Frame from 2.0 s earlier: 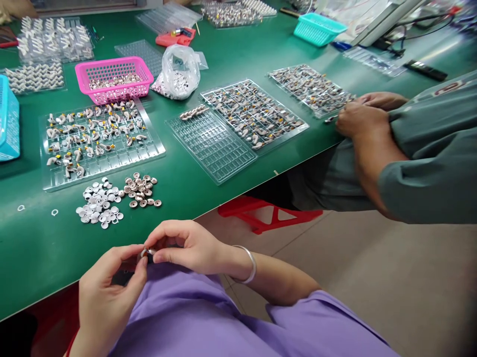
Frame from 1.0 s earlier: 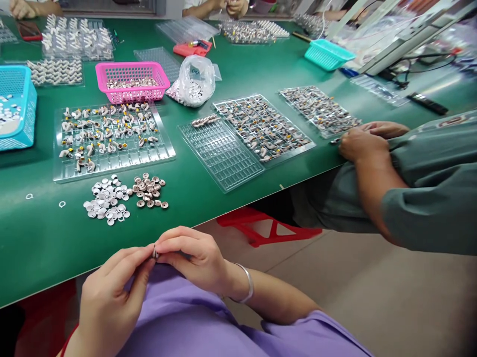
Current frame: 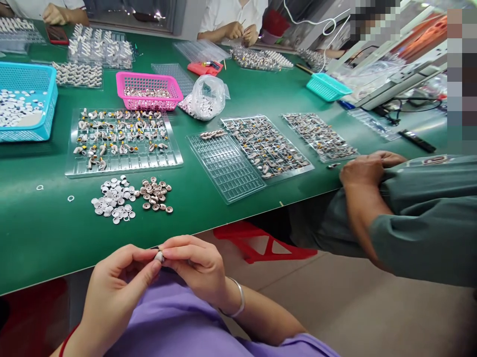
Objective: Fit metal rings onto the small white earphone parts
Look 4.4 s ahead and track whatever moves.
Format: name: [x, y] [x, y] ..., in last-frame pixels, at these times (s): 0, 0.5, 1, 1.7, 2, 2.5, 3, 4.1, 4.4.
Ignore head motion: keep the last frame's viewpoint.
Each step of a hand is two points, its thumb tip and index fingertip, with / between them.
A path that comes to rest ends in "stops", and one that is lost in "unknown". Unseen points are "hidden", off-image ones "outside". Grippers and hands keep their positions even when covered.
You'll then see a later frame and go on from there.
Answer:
small white earphone part with metal ring: [160, 257] [161, 258] [162, 259] [169, 260] [170, 258] [167, 259] stops
left hand: [161, 265]/[160, 260] [162, 266]/[161, 262] [163, 268]/[166, 265] [167, 264]/[167, 291] [169, 261]/[167, 292] [166, 263]/[165, 290] [167, 264]/[165, 292] [164, 268]/[168, 294] [166, 268]/[165, 296]
right hand: [166, 261]/[159, 258] [164, 265]/[160, 259] [165, 265]/[163, 260] [168, 272]/[173, 257] [170, 272]/[175, 256] [166, 272]/[173, 258] [167, 269]/[169, 259] [168, 275]/[165, 264] [166, 271]/[166, 265]

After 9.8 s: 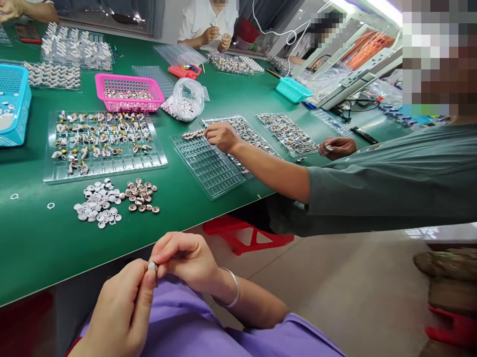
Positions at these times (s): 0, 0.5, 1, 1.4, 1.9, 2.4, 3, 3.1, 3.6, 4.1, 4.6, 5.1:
small white earphone part with metal ring: [152, 267] [153, 269] [151, 268] [151, 267] [152, 268] [151, 267] [153, 269] [152, 270] [152, 271] [161, 287] [158, 291] [158, 293]
left hand: [153, 273]/[157, 296] [154, 276]/[154, 299] [152, 276]/[154, 300] [151, 276]/[155, 296] [154, 273]/[152, 301] [152, 271]/[154, 297] [151, 276]/[153, 299] [151, 277]/[152, 302] [156, 276]/[153, 306] [163, 288]/[160, 324] [160, 297]/[157, 328] [157, 293]/[156, 328]
right hand: [154, 273]/[158, 268] [156, 271]/[157, 276] [155, 272]/[154, 273] [154, 272]/[154, 272] [155, 273]/[155, 268] [154, 271]/[154, 271] [154, 273]/[155, 275] [155, 273]/[157, 276] [154, 282]/[160, 274] [162, 297]/[165, 295] [158, 301]/[162, 299] [159, 305]/[165, 300]

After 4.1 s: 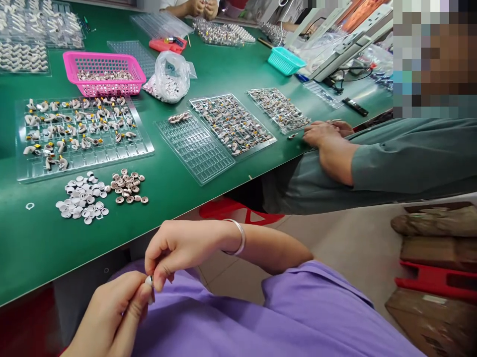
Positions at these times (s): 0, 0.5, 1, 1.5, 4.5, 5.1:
small white earphone part with metal ring: [149, 281] [148, 284] [146, 287] [151, 306] [134, 260] [135, 254]
left hand: [150, 282]/[149, 318] [149, 291]/[148, 320] [144, 289]/[145, 322] [147, 303]/[150, 336] [139, 258]/[135, 256] [136, 263]/[129, 247]
right hand: [151, 290]/[154, 288] [149, 293]/[153, 292] [148, 298]/[155, 293] [152, 308]/[156, 319] [135, 258]/[115, 250] [135, 258]/[134, 254]

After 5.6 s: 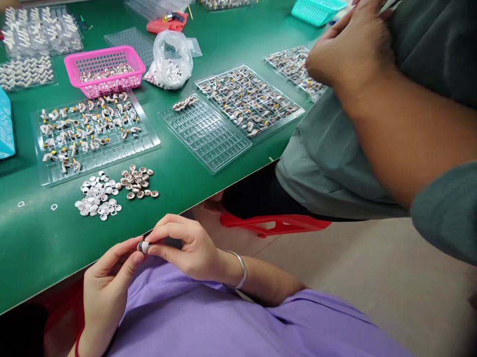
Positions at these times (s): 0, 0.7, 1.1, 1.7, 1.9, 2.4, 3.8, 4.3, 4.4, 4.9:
small white earphone part with metal ring: [144, 247] [144, 249] [144, 251] [147, 252] [148, 252] [149, 256] [148, 258] [149, 258] stops
left hand: [141, 256]/[135, 241] [137, 251]/[138, 241] [142, 250]/[139, 244] [146, 259]/[141, 247] [145, 263]/[142, 253] [147, 262]/[145, 251] [143, 266]/[140, 253] [145, 266]/[144, 253] [145, 266]/[145, 254] [145, 269]/[149, 257]
right hand: [147, 251]/[145, 248] [160, 246]/[147, 253] [156, 253]/[143, 251] [148, 256]/[147, 249] [147, 255]/[146, 249] [152, 257]/[145, 255] [165, 254]/[151, 259] stops

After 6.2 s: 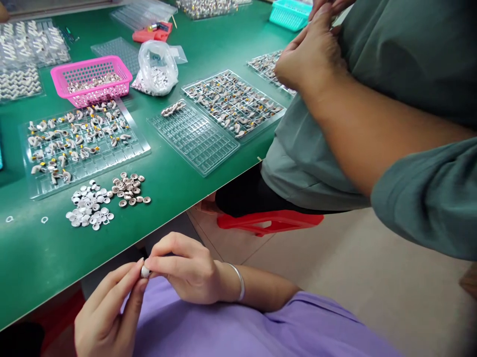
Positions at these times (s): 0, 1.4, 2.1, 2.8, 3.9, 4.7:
left hand: [138, 286]/[146, 268] [137, 278]/[141, 277] [131, 280]/[137, 271] [129, 282]/[138, 274] [134, 283]/[141, 275] [131, 286]/[138, 281]
right hand: [158, 267]/[146, 272] [146, 277]/[149, 274] [141, 279]/[136, 282] [141, 277]/[137, 282] [146, 277]/[139, 283] [141, 282]/[139, 289]

